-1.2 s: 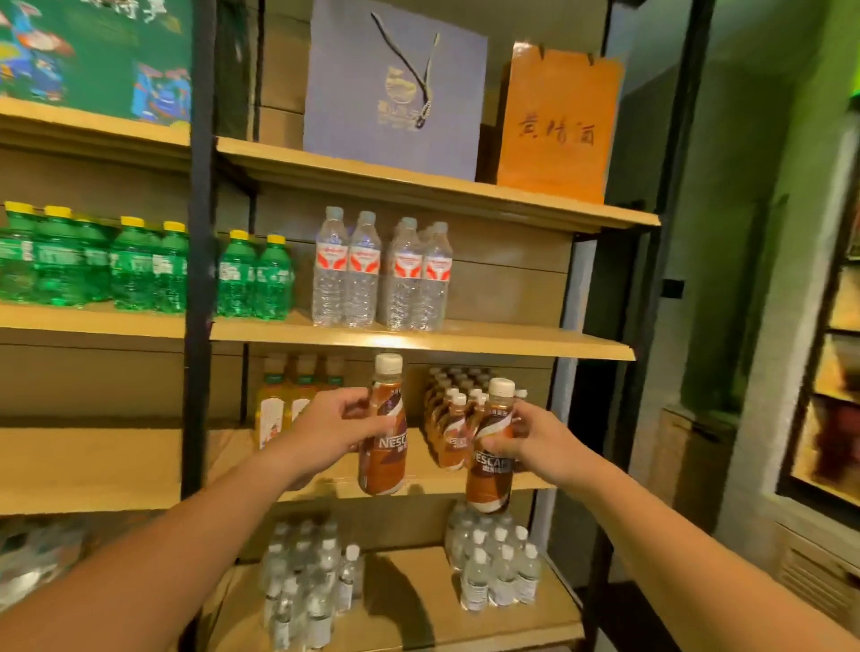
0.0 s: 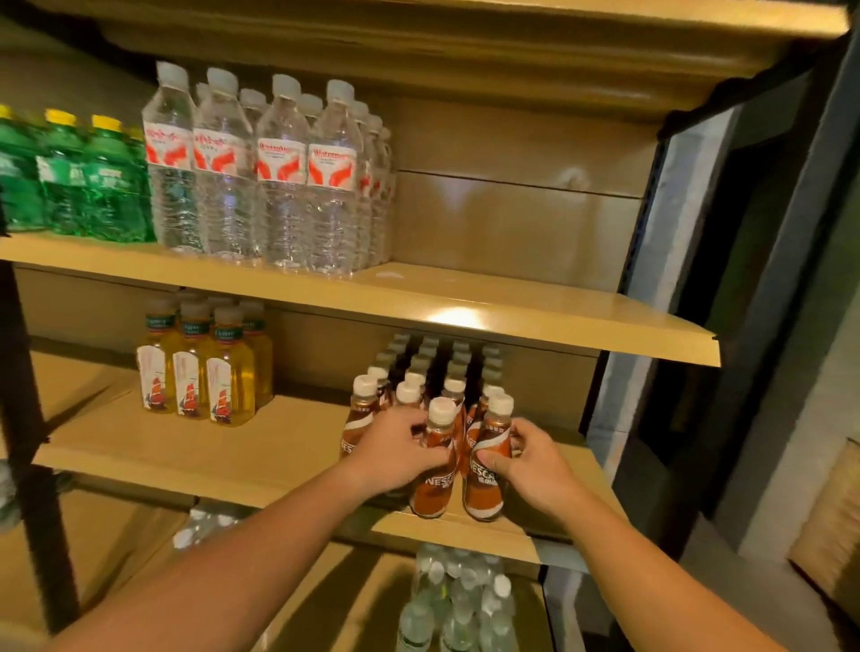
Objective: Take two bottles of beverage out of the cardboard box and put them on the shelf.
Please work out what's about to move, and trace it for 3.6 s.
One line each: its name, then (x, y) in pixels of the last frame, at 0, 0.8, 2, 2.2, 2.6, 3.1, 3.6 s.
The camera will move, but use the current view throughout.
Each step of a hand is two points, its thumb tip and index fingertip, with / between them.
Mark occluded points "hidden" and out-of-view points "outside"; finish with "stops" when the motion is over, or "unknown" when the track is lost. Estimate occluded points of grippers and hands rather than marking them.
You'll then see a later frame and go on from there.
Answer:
brown Nescafe coffee bottle: (435, 461) (448, 461) (452, 451) stops
left hand: (446, 454)/(448, 448) (467, 476)/(462, 422) (457, 493)/(430, 448) (450, 477)/(443, 450) (448, 491)/(433, 451) stops
right hand: (478, 459)/(487, 437) (488, 460)/(501, 438) (491, 469)/(499, 442) (490, 470)/(497, 443) stops

